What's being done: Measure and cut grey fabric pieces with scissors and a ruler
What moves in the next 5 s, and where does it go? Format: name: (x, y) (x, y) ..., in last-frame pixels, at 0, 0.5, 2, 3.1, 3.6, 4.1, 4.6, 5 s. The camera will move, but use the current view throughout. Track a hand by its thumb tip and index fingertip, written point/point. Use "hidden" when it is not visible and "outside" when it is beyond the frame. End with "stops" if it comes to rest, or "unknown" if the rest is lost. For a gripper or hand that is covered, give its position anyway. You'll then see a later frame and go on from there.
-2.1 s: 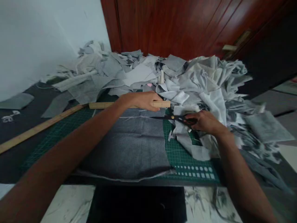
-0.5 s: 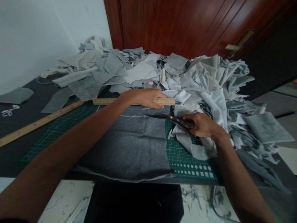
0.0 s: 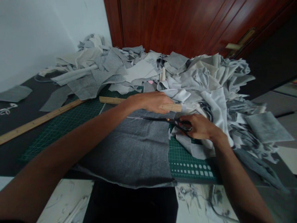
short wooden ruler: (140, 103) (140, 103) (139, 102) (139, 101) (139, 100) (139, 99) stops
left hand: (165, 112)/(165, 113) (167, 113)/(166, 113) (167, 111)/(168, 108) (167, 110)/(168, 106) (167, 109)/(168, 106) (167, 108)/(167, 104) (167, 106)/(166, 104) (166, 105)/(166, 103)
right hand: (183, 132)/(182, 127) (184, 132)/(181, 128) (185, 131)/(184, 131) (185, 130)/(183, 130) (185, 130)/(184, 131) (187, 130)/(183, 131) (183, 133)/(185, 132) (188, 134)/(189, 132)

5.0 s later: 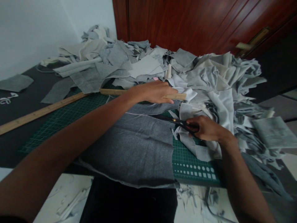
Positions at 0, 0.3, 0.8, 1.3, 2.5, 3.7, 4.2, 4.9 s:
black tailor's scissors: (175, 121) (176, 122) (167, 121) (166, 119) (161, 119) (162, 121) stops
short wooden ruler: (143, 94) (143, 95) (143, 97) (145, 96) (145, 97) (135, 98) stops
left hand: (172, 103)/(171, 101) (172, 105)/(171, 103) (173, 109)/(174, 106) (173, 106)/(174, 103) (173, 108)/(173, 106) (165, 109)/(161, 105) stops
right hand: (192, 134)/(193, 132) (192, 135)/(192, 133) (184, 133)/(184, 132) (181, 133)/(180, 130) (174, 132)/(176, 129) (179, 133)/(178, 132) (179, 131)/(178, 131) (182, 132)/(177, 130)

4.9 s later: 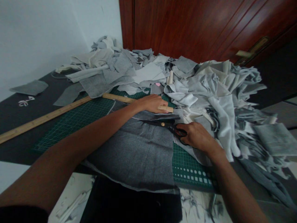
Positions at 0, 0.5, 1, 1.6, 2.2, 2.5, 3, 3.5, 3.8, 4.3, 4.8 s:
right hand: (183, 136)/(179, 134) (184, 136)/(178, 133) (185, 137)/(182, 134) (182, 138)/(181, 136) (185, 139)/(182, 137) stops

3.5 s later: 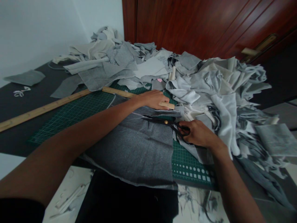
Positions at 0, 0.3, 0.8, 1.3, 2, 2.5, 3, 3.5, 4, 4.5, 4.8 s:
left hand: (168, 110)/(163, 106) (168, 110)/(164, 106) (167, 110)/(164, 106) (168, 110)/(165, 106) (167, 109)/(164, 106) (168, 110)/(165, 106) (168, 109)/(164, 106) (168, 109)/(165, 106) (166, 105)/(168, 102) unknown

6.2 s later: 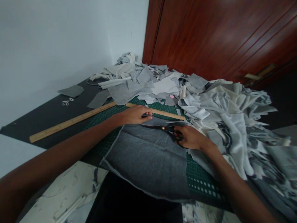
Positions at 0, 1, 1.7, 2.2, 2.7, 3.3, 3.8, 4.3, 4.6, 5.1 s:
black tailor's scissors: (164, 128) (164, 130) (164, 130) (164, 130) (166, 130) (156, 128) (151, 128) stops
right hand: (179, 142)/(177, 138) (180, 142)/(178, 140) (180, 141)/(179, 141) (181, 142)/(179, 141) (182, 141)/(181, 141) (169, 141)/(171, 139) (164, 141)/(165, 139) (166, 139)/(165, 139) (166, 138)/(165, 137) (167, 137)/(165, 137)

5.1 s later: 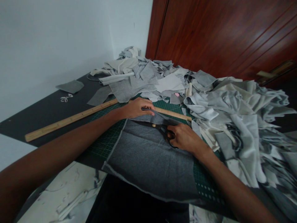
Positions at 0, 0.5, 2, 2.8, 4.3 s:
black tailor's scissors: (155, 126) (155, 125) (146, 123) (175, 124) (175, 125)
large grey fabric piece: (154, 157) (153, 157) (150, 159) (160, 154) (160, 154)
narrow grey fabric strip: (158, 118) (158, 118) (158, 115) (163, 110) (230, 102)
left hand: (157, 115)/(154, 114) (156, 114)/(153, 114) (157, 111)/(153, 110) (148, 102)/(150, 100) (154, 125)/(159, 116)
right hand: (171, 137)/(169, 137) (172, 136)/(170, 137) (162, 135)/(160, 134) (193, 137)/(184, 129) (190, 125)/(186, 123)

